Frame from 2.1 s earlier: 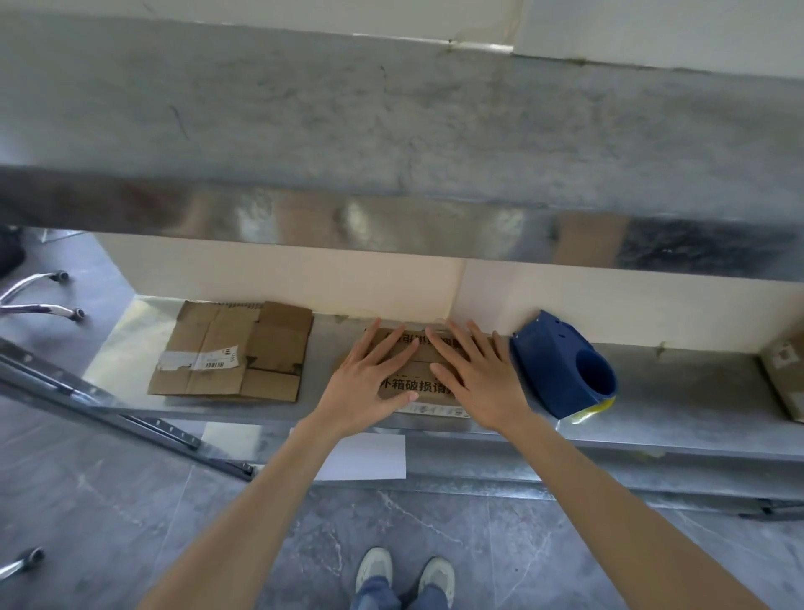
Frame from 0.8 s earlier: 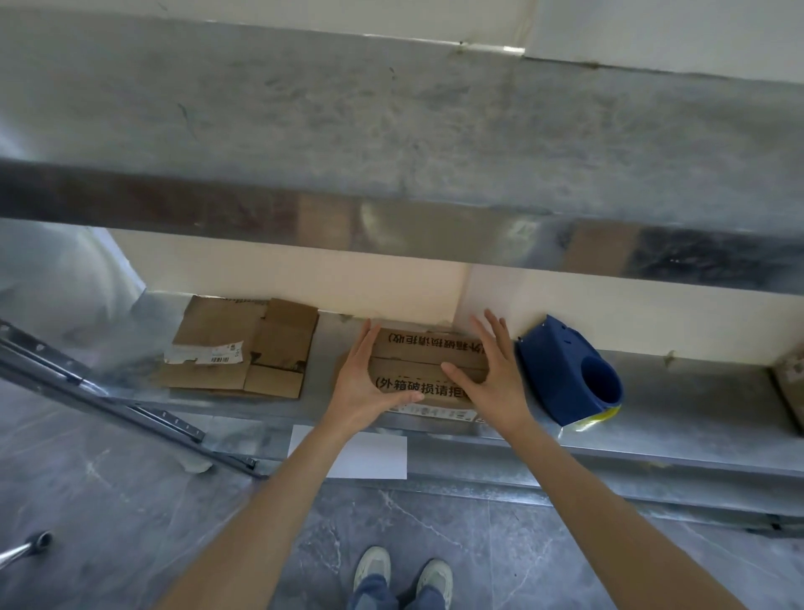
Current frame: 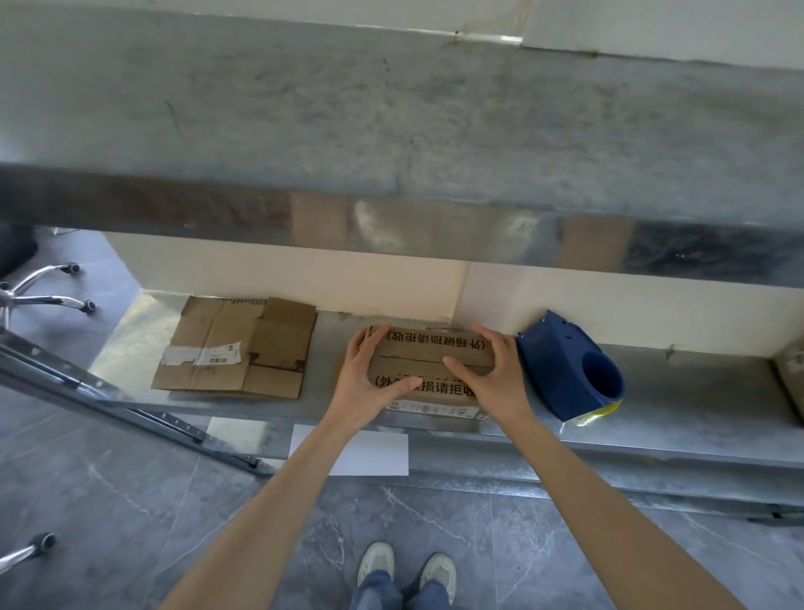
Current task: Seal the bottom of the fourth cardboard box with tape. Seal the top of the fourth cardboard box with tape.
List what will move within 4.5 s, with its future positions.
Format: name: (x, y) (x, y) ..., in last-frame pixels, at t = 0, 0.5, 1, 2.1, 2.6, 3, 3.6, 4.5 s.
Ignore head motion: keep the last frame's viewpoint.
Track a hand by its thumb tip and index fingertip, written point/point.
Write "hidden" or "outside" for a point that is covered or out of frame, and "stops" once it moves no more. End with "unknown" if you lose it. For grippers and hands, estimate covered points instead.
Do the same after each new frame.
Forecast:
blue tape dispenser: (570, 369) (570, 369) (570, 369) (571, 367) (563, 366) (576, 367) (588, 358) (617, 412)
left hand: (421, 381)/(390, 323) (398, 349)/(382, 320) (390, 347)/(383, 323) (388, 338)/(372, 311) (411, 357)/(396, 337) (436, 390)/(415, 368) (447, 414)/(436, 386) (502, 412)/(534, 391)
right hand: (445, 359)/(468, 330) (447, 358)/(470, 334) (451, 354)/(476, 325) (524, 353)/(528, 340) (559, 387)/(572, 334) (558, 373)/(567, 314) (570, 363)/(565, 304) (607, 433)/(591, 391)

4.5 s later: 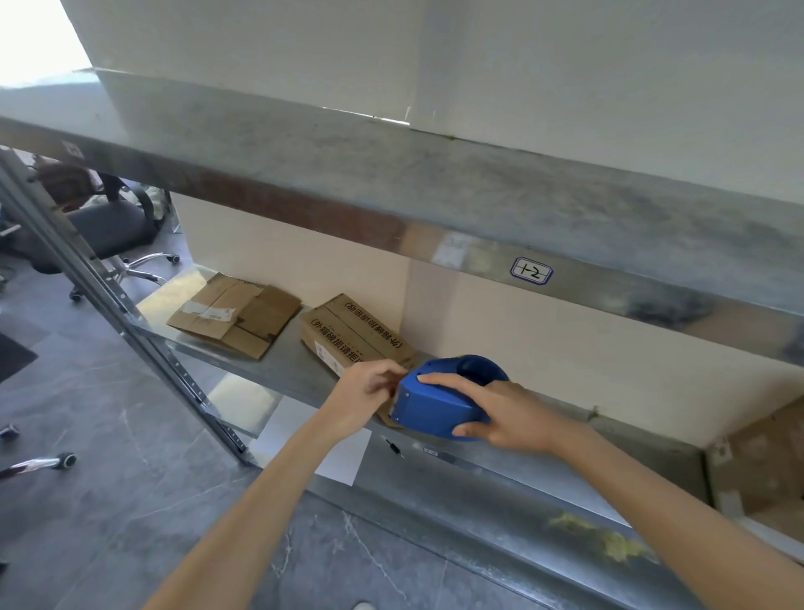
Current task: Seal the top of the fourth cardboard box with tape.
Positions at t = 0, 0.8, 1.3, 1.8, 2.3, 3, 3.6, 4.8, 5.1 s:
blue tape dispenser: (447, 397) (436, 400) (432, 397) (427, 405) (424, 411) (483, 406) (484, 402) (473, 392) (472, 387)
left hand: (383, 393)/(410, 380) (384, 395)/(413, 379) (386, 389)/(403, 371) (366, 391)/(392, 367) (367, 391)/(389, 384) (360, 390)/(360, 372) (363, 387)/(366, 361) (366, 392)/(368, 377) (375, 392)/(370, 369)
right hand: (452, 425)/(425, 371) (441, 428)/(414, 373) (439, 425)/(409, 373) (429, 420)/(409, 363) (421, 429)/(396, 387) (477, 414)/(453, 378) (478, 411)/(453, 378) (468, 398)/(443, 368) (467, 393)/(442, 364)

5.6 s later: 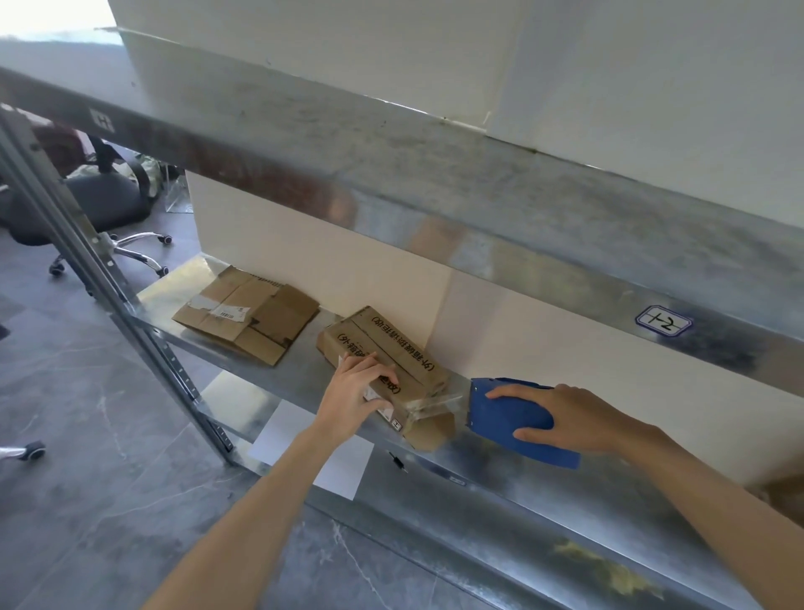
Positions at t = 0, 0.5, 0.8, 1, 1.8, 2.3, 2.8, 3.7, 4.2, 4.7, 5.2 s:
small brown cardboard box with printed text: (382, 369) (383, 368) (383, 368) (385, 366) (379, 381) stops
blue tape dispenser: (523, 420) (518, 415) (518, 415) (519, 409) (493, 420) (551, 410) (504, 407) (444, 379) (480, 398) (479, 404) (492, 399)
left hand: (397, 407)/(394, 383) (398, 387)/(395, 384) (412, 393)/(396, 386) (425, 399)/(412, 377) (381, 438)/(380, 410) (378, 438)/(379, 411) (379, 436)/(379, 410) (381, 437)/(380, 412) (378, 436)/(381, 409) (390, 446)/(382, 406) (387, 431)/(381, 403)
right hand: (514, 425)/(488, 391) (509, 420)/(483, 385) (509, 421)/(483, 385) (509, 416)/(483, 380) (482, 431)/(452, 397) (539, 412)/(512, 378) (486, 406)/(468, 370) (420, 385)/(410, 346) (466, 402)/(475, 359) (467, 411)/(477, 364) (406, 432)/(395, 390)

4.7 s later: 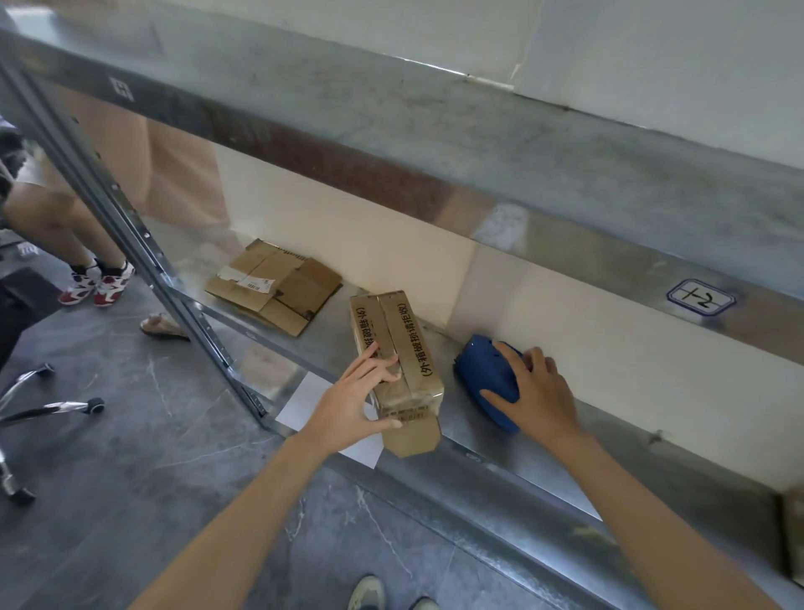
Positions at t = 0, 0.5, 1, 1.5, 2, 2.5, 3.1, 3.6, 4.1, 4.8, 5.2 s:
left hand: (404, 419)/(399, 379) (402, 404)/(397, 377) (396, 388)/(398, 380) (391, 384)/(398, 379) (372, 394)/(398, 379) (377, 391)/(398, 376) (400, 393)/(399, 376) (404, 393)/(398, 379) (400, 409)/(398, 376) (392, 420)/(397, 376) (401, 417)/(397, 370)
right hand: (485, 389)/(498, 343) (422, 407)/(412, 365) (415, 386)/(411, 366) (419, 378)/(411, 365) (440, 389)/(412, 362) (429, 382)/(412, 365) (416, 398)/(411, 365) (408, 393)/(412, 368) (424, 406)/(411, 364) (437, 374)/(410, 366) (442, 384)/(414, 346)

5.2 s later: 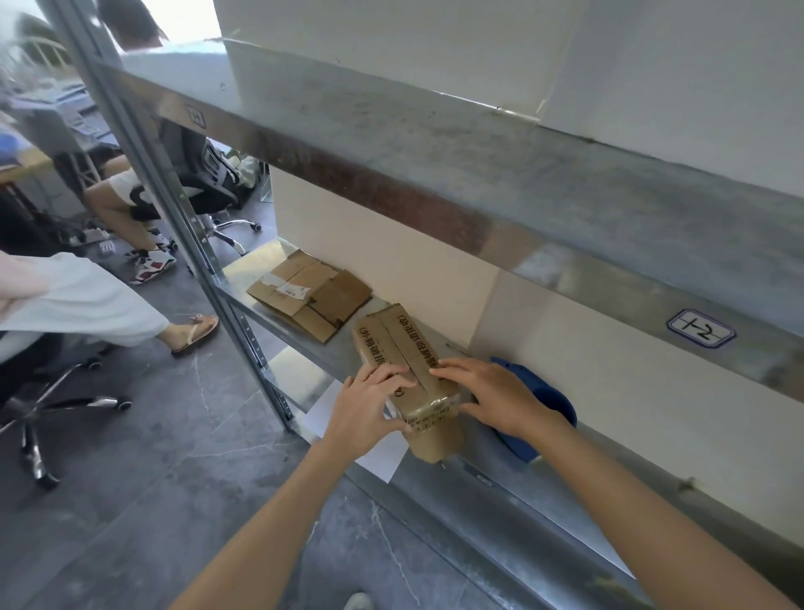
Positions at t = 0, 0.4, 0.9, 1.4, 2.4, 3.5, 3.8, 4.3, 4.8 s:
small brown cardboard box with printed text: (406, 371) (397, 360) (385, 343) (347, 340) (346, 357) (428, 383) (427, 373) (433, 377) (433, 377)
left hand: (413, 430)/(414, 382) (417, 409)/(416, 357) (361, 351)/(366, 318) (321, 369)/(354, 313) (343, 408)/(344, 351) (419, 428)/(411, 383) (416, 415)/(408, 373) (413, 417)/(400, 369) (404, 426)/(387, 385)
right hand: (456, 401)/(432, 361) (427, 414)/(441, 367) (423, 395)/(448, 367) (427, 388)/(428, 345) (381, 399)/(401, 341) (461, 417)/(444, 380) (459, 402)/(443, 366) (502, 398)/(500, 359) (512, 437)/(512, 376)

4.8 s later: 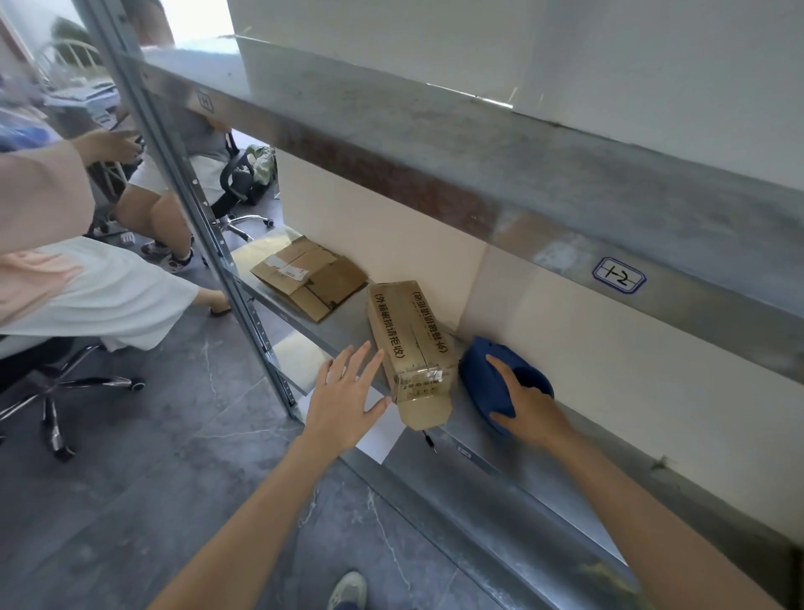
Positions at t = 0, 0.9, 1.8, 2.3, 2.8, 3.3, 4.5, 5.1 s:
blue tape dispenser: (502, 384) (500, 380) (498, 382) (483, 400) (485, 404) (487, 408) (511, 402) (515, 405)
left hand: (388, 393)/(375, 358) (356, 406)/(355, 369) (430, 364)/(445, 335) (416, 383)/(452, 376) (420, 395)/(444, 381) (419, 383)/(433, 369) (394, 377)/(397, 346) (407, 378)/(404, 361)
right hand: (491, 410)/(494, 354) (481, 390)/(490, 335) (494, 412)/(482, 355) (482, 430)/(467, 374) (485, 435)/(467, 383) (489, 426)/(475, 369) (498, 406)/(484, 353) (498, 404)/(485, 353)

